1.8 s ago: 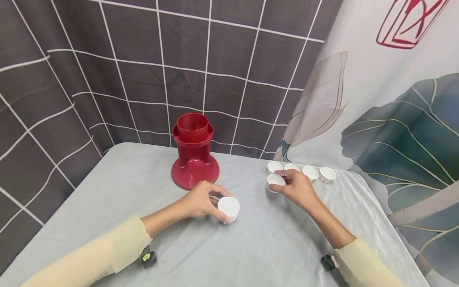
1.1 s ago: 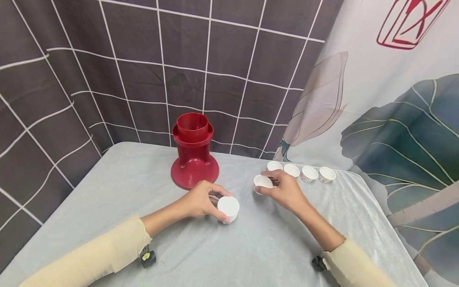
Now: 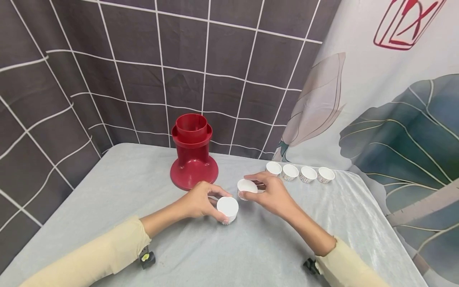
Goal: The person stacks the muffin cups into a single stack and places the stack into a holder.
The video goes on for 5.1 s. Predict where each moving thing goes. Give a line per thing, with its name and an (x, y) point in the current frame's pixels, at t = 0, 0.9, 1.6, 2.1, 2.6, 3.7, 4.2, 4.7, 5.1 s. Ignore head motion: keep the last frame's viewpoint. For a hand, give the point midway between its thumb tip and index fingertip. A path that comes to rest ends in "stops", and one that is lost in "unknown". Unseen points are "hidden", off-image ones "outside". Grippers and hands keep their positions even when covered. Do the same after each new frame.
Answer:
white paper muffin cup: (247, 189) (234, 195) (229, 204) (228, 206) stops
right hand: (245, 187) (232, 194) (226, 204) (227, 205) (227, 208) (227, 207) (228, 206) (240, 197) (245, 192)

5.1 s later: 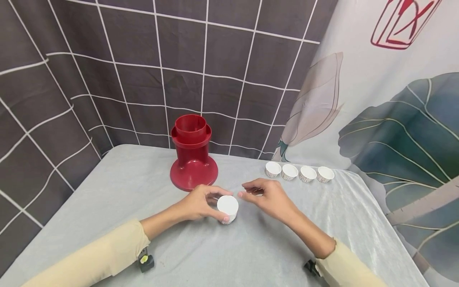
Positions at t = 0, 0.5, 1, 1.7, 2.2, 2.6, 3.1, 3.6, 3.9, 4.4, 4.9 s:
white paper muffin cup: (273, 169) (273, 169) (273, 169) (272, 169) (273, 169) (272, 169) (268, 170) (263, 171) (259, 174) (251, 180) (242, 187)
right hand: (244, 192) (255, 180) (269, 172) (274, 166) (275, 166) (274, 167) (270, 167) (264, 170) (259, 174) (252, 179) (243, 186)

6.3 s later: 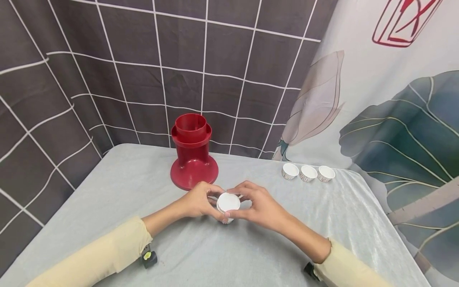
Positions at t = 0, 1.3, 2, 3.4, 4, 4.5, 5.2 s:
right hand: (228, 206) (229, 208) (228, 207) (246, 195) (261, 180) (273, 173) (287, 166)

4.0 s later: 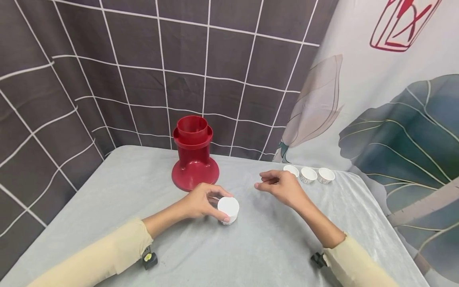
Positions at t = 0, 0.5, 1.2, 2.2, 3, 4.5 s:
white paper muffin cup: (291, 171) (291, 171) (291, 171) (289, 171) (284, 174) (247, 186)
right hand: (261, 182) (273, 175) (287, 168) (293, 170) (284, 171) (246, 185)

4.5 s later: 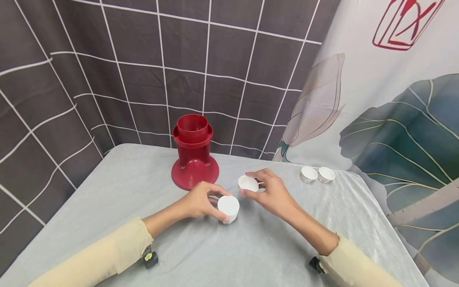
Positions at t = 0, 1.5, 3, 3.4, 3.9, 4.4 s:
white paper muffin cup: (248, 186) (230, 202) (228, 205) stops
right hand: (246, 184) (228, 203) (228, 207) (227, 208) (230, 207) (244, 195)

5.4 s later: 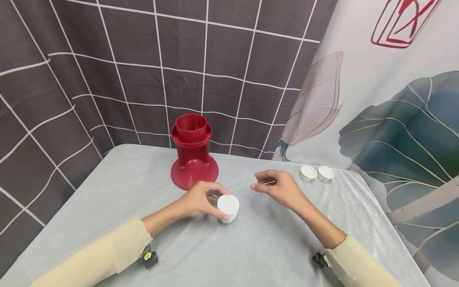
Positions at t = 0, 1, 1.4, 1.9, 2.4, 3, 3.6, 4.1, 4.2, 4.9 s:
white paper muffin cup: (308, 173) (308, 173) (308, 173) (308, 173) (308, 173) (308, 173) (303, 172) (284, 177) (281, 178) (261, 182)
right hand: (256, 182) (278, 172) (286, 169) (298, 166) (308, 167) (312, 171) (304, 171) (285, 174) (281, 175) (260, 181)

